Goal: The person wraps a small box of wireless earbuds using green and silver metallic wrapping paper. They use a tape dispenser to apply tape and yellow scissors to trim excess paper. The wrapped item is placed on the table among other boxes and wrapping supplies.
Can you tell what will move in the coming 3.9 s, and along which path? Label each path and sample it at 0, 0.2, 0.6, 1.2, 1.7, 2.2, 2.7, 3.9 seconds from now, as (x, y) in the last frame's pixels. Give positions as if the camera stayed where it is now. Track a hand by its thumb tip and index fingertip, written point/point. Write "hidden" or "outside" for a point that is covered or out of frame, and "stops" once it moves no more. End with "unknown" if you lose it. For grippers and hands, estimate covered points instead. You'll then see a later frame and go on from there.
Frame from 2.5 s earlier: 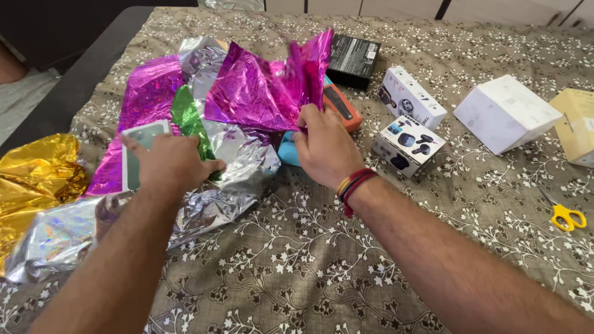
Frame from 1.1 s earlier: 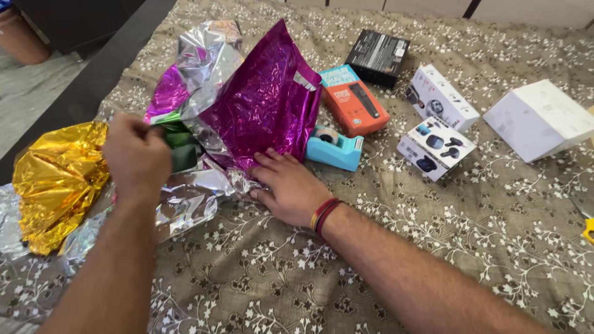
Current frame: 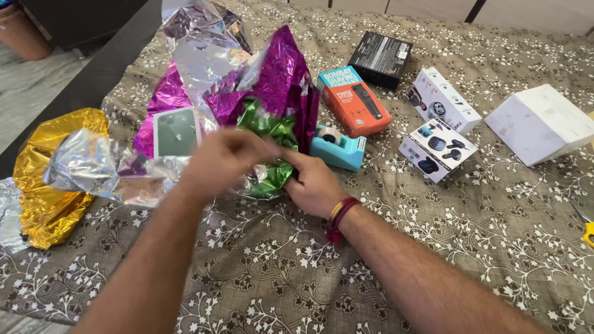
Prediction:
green and silver foil sheet: (267, 148) (277, 118) (286, 119) (288, 117) (308, 120) (427, 218) (420, 182) (462, 246)
magenta foil sheet: (269, 88) (253, 93) (252, 98) (254, 99) (267, 116) stops
iPhone box: (176, 135) (175, 130) (157, 126) (143, 85) (234, 140) (284, 161) stops
left hand: (262, 151)/(270, 152) (203, 140)/(168, 138) (159, 126)/(105, 127) (171, 129)/(137, 94) (222, 165)/(227, 140) (387, 194)/(359, 174) (400, 200)/(391, 200) (409, 234)/(403, 213)
right hand: (284, 174)/(267, 140) (285, 160)/(284, 120) (273, 186)/(299, 120) (273, 188)/(304, 120) (305, 174)/(329, 108) (434, 254)/(420, 212) (462, 257)/(502, 187) (537, 256)/(547, 220)

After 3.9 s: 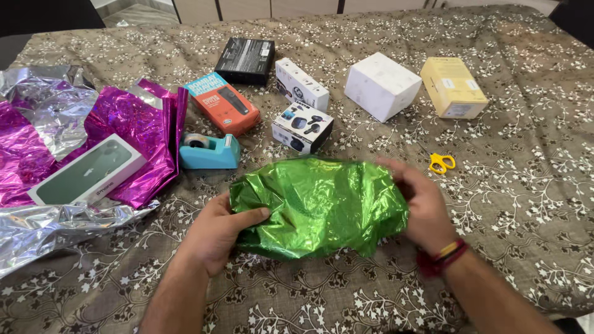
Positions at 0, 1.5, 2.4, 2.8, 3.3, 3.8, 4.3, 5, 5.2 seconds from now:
green and silver foil sheet: (317, 206) (329, 177) (302, 229) (298, 218) (297, 216) (307, 219) (308, 212) (310, 214) (309, 209)
wireless earbuds box: (303, 127) (303, 127) (303, 127) (303, 127) (303, 127) (303, 127) (300, 126) (305, 110) (343, 98)
left hand: (268, 211)/(267, 194) (275, 180)/(254, 150) (266, 205)/(238, 166) (255, 193)/(242, 171) (249, 185)/(245, 181) (281, 215)/(287, 200) (307, 236)/(306, 190) (314, 252)/(303, 188) (316, 253)/(306, 188)
right hand: (373, 194)/(373, 163) (377, 160)/(362, 158) (330, 239)/(324, 207) (326, 237)/(331, 191) (327, 237)/(330, 195) (334, 234)/(338, 192) (303, 140)/(318, 108) (307, 140)/(329, 104) (330, 124)/(356, 92)

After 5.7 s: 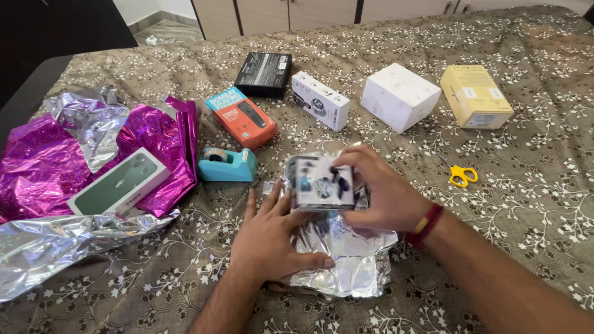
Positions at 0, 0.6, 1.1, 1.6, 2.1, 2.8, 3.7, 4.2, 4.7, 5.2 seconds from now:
green and silver foil sheet: (336, 234) (331, 235) (327, 235) (321, 240) (325, 239) (322, 240) (336, 232) (335, 228) (328, 229) (323, 229)
wireless earbuds box: (321, 184) (326, 217) (325, 217) (327, 218) (325, 220) (324, 221) (331, 222) (332, 220) (325, 219) (323, 219)
left hand: (332, 269)/(317, 206) (308, 263)/(288, 180) (285, 218)/(262, 219) (283, 209)/(272, 215) (292, 215)/(276, 199) (290, 220)/(302, 219) (305, 224)/(306, 191) (312, 227)/(308, 194) (313, 228)/(310, 211) (315, 232)/(308, 214)
right hand: (342, 216)/(333, 166) (352, 247)/(338, 193) (341, 255)/(335, 199) (342, 256)/(339, 203) (341, 258)/(333, 200) (340, 257)/(330, 201) (368, 232)/(380, 198) (365, 206)/(364, 193) (372, 238)/(368, 222) (347, 254)/(344, 223)

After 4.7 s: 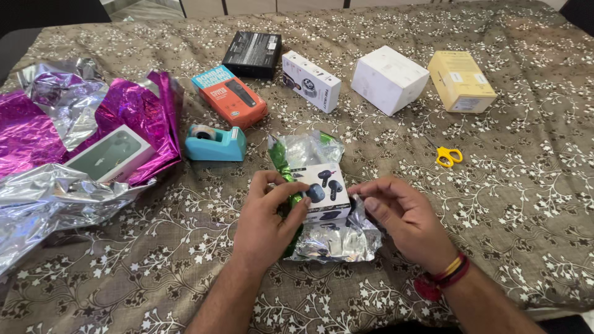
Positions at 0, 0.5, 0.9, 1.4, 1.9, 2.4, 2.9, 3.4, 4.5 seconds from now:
green and silver foil sheet: (323, 202) (318, 202) (313, 201) (312, 194) (310, 198) (312, 193) (313, 187) (306, 186) (316, 194)
wireless earbuds box: (320, 192) (318, 192) (320, 191) (318, 190) (314, 192) (318, 184) (315, 179) (312, 179) (305, 197)
left hand: (308, 202)/(305, 185) (310, 205)/(303, 188) (311, 204)/(301, 199) (297, 205)/(301, 202) (308, 257)/(299, 200) (287, 203)/(294, 197) (286, 193)/(285, 184) (274, 185)/(274, 173) (276, 187)/(285, 175)
right hand: (365, 209)/(362, 195) (342, 225)/(339, 196) (348, 249)/(350, 241) (343, 204)/(343, 197) (341, 211)/(339, 200) (346, 195)/(345, 191) (344, 189)/(351, 190) (338, 189)/(327, 183) (360, 181)/(380, 166)

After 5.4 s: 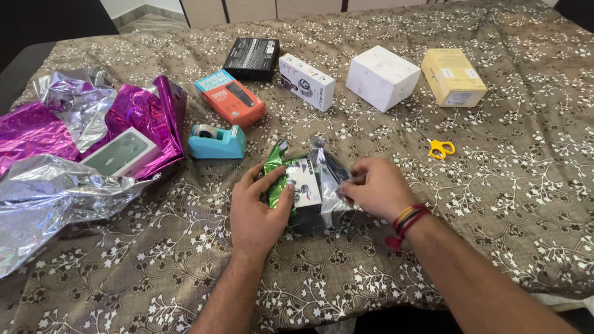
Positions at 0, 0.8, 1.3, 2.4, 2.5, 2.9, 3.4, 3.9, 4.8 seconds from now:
green and silver foil sheet: (314, 186) (293, 188) (294, 191) (290, 190) (290, 189) (296, 188) (314, 189) (299, 186) (306, 192)
wireless earbuds box: (301, 188) (289, 185) (291, 191) (288, 192) (289, 191) (293, 193) (299, 191) (294, 192) (294, 187)
left hand: (290, 189)/(281, 170) (288, 191)/(283, 169) (287, 197)/(281, 163) (288, 200)/(268, 157) (288, 200)/(276, 162) (288, 198)/(278, 163) (287, 201)/(277, 170) (263, 201)/(259, 159) (321, 209)/(263, 147)
right hand: (342, 187)/(349, 178) (298, 177)/(299, 179) (304, 204)/(289, 181) (301, 202)/(290, 142) (303, 203)/(286, 147) (314, 185)/(335, 118) (362, 175)/(356, 172) (322, 205)/(323, 187) (324, 220)/(325, 174)

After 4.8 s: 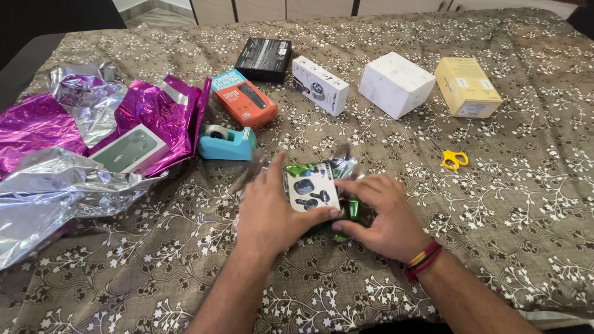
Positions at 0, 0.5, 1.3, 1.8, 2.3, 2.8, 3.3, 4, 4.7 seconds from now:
green and silver foil sheet: (320, 197) (317, 212) (312, 223) (335, 188) (343, 183) (342, 181) (340, 169) (342, 163) (361, 157)
wireless earbuds box: (311, 192) (319, 193) (310, 192) (243, 190) (210, 191) (220, 191) stops
blue tape dispenser: (227, 145) (227, 145) (227, 145) (227, 145) (227, 145) (236, 144) (267, 110) (259, 145) (249, 151)
left hand: (336, 214)/(279, 149) (313, 228)/(295, 147) (306, 227)/(297, 135) (234, 221)/(237, 161) (203, 202)/(210, 162) (212, 158)/(236, 122) (260, 130)/(251, 77) (247, 160)/(253, 117) (333, 188)/(307, 167)
right hand: (338, 226)/(340, 180) (353, 196)/(353, 166) (328, 178)/(314, 160) (386, 169)/(373, 165) (367, 180)/(365, 163) (369, 178)/(365, 159) (358, 189)/(361, 160) (357, 178)/(355, 153) (391, 177)/(401, 110)

